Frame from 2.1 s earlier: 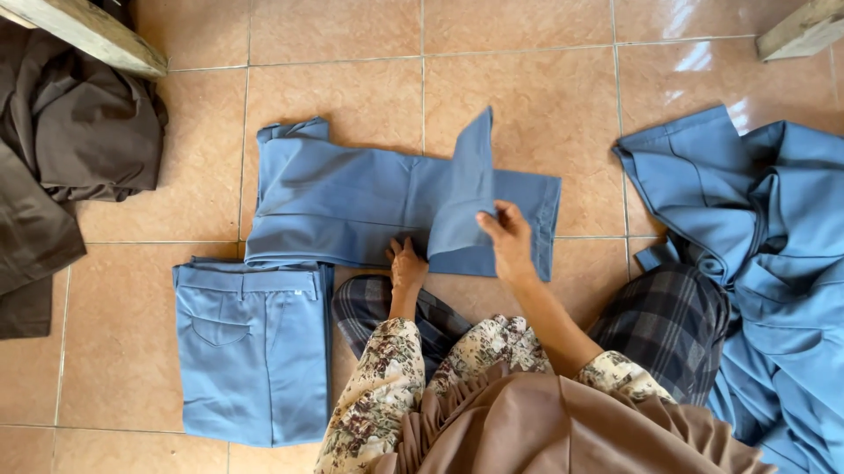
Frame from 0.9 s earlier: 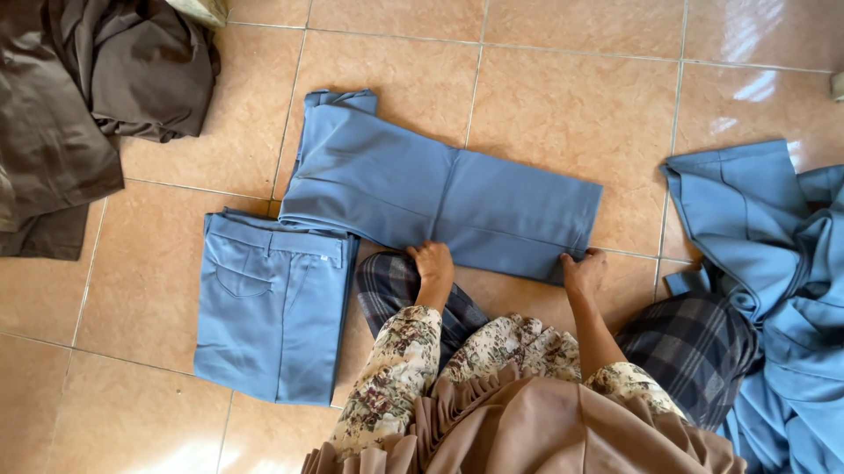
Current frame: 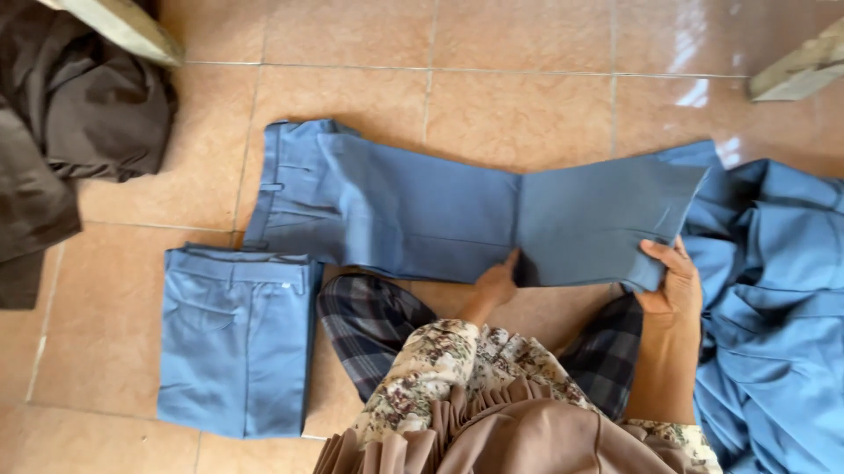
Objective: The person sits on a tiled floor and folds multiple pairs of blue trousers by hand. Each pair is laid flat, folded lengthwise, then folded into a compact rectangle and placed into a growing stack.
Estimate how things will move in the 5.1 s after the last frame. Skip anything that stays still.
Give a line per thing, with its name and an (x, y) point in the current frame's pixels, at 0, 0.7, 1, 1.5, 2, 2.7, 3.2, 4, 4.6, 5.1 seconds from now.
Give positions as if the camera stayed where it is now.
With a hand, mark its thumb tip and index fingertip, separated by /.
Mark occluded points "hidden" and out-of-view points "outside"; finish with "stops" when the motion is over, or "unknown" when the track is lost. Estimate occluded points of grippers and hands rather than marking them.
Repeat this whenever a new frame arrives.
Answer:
blue trousers: (455, 217) (428, 211) (427, 210) (428, 212) (534, 231) (501, 231) (501, 231) (462, 213) (472, 221) (473, 221)
left hand: (512, 286)/(516, 251) (434, 234)/(425, 235) (432, 236)/(425, 216) (435, 262)/(432, 238) (547, 292)/(548, 271) (434, 249)/(427, 245) (451, 272)/(426, 263) (501, 215)/(486, 194) (475, 291)/(464, 296) (484, 287)/(468, 292)
right hand: (639, 244)/(653, 215) (491, 250)/(503, 227) (561, 276)/(577, 262) (574, 266)/(578, 264) (656, 240)/(661, 244) (514, 286)/(528, 257) (511, 312)/(524, 264) (489, 284)/(513, 269) (512, 299)/(529, 286) (522, 270)/(527, 272)

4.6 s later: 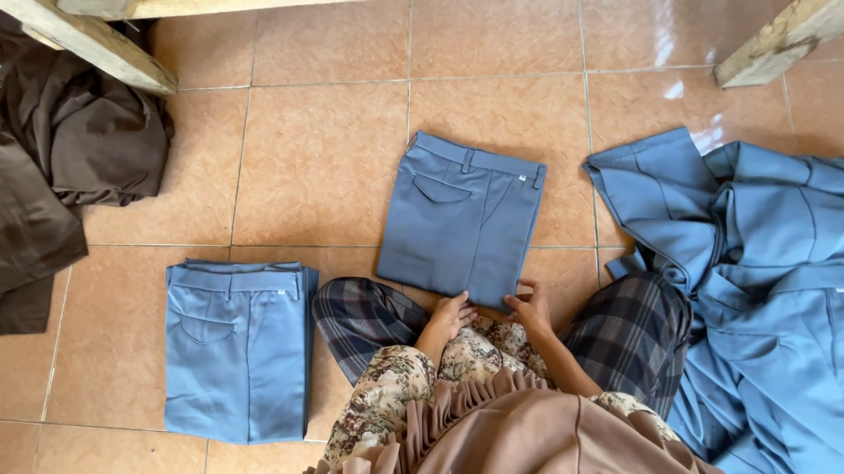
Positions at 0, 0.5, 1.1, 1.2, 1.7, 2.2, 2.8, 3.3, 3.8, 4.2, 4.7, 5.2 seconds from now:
blue trousers: (462, 221) (462, 221) (454, 240) (455, 246) (239, 295) (247, 358) (241, 360) stops
left hand: (470, 290)/(460, 296) (477, 285)/(464, 292) (458, 282)/(453, 276) (449, 280)/(445, 270) (211, 397)/(209, 378) (278, 437)/(260, 440) (234, 401)/(192, 404) (288, 325)/(251, 318) (354, 269)/(323, 251) (432, 238)/(409, 213) (645, 255)/(660, 231) (759, 344)/(776, 325)
right hand: (505, 295)/(521, 281) (513, 266)/(519, 268) (523, 209)/(523, 212) (527, 217)/(525, 208) (285, 206)/(280, 175) (295, 314)/(306, 268) (260, 360)/(230, 340) (309, 311)/(289, 282) (388, 256)/(381, 223) (469, 234)/(479, 199) (655, 272)/(698, 251) (736, 360)/(795, 335)

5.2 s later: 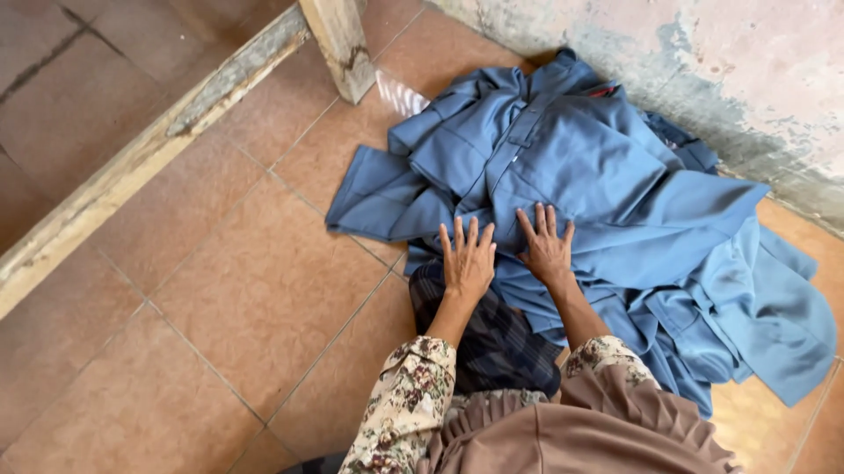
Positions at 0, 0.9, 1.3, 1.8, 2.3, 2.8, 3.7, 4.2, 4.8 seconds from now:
blue trousers: (626, 198) (644, 220) (645, 216) (631, 211) (635, 210) (651, 215) (549, 184) (398, 201) (291, 308)
left hand: (495, 245)/(492, 225) (490, 247)/(487, 229) (500, 197)/(468, 149) (480, 233)/(479, 209) (459, 199)/(458, 187) (478, 218)/(475, 208) (351, 157)/(364, 145) (242, 306)/(243, 305) (191, 464)/(197, 455)
right hand: (519, 252)/(519, 210) (539, 163)/(550, 137) (553, 169)/(541, 164) (550, 140)/(546, 124) (515, 180)/(501, 190) (506, 199)/(500, 199) (576, 115)/(591, 110) (417, 191)/(423, 196) (307, 310)/(312, 309)

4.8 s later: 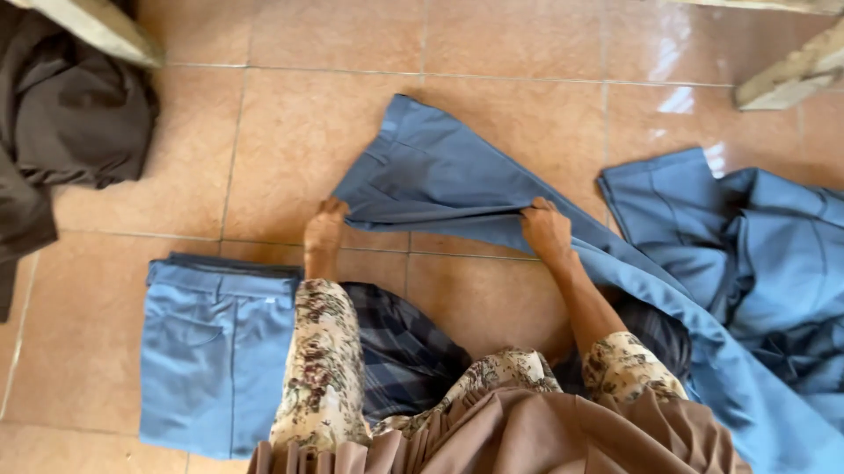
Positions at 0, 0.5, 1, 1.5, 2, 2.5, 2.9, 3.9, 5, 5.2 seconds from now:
blue trousers: (508, 198) (448, 219) (447, 230) (436, 212) (391, 225) (395, 224) (398, 226) (401, 226) (427, 220) (426, 218)
left hand: (338, 212)/(347, 212) (392, 234)/(403, 266) (387, 228)/(393, 239) (276, 175)/(296, 172) (209, 223)/(225, 221) (403, 261)/(403, 247) (405, 265)/(399, 245) (411, 272)/(415, 238) (421, 235)/(424, 239) (431, 253)/(417, 231)
right hand: (523, 217)/(526, 220) (428, 237)/(432, 240) (520, 296)/(518, 285) (612, 235)/(614, 219) (551, 307)/(538, 297) (549, 267)/(561, 259) (541, 261)/(553, 265) (563, 258)/(577, 246) (464, 240)/(473, 224) (522, 238)/(529, 222)

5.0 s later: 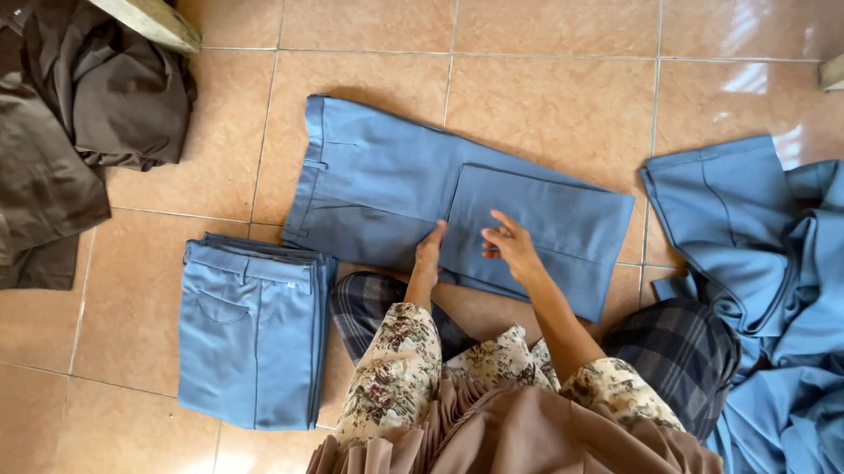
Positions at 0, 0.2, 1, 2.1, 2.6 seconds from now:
blue trousers: (448, 208) (447, 206) (447, 206) (493, 218) (529, 229)
left hand: (442, 223)/(446, 228) (452, 242)/(438, 219) (521, 228)/(522, 202) (510, 266)/(499, 239) (514, 235)/(523, 239)
right hand: (484, 231)/(496, 213) (547, 230)/(556, 213) (550, 220)/(564, 198) (655, 259)/(670, 238) (541, 245)/(568, 213)

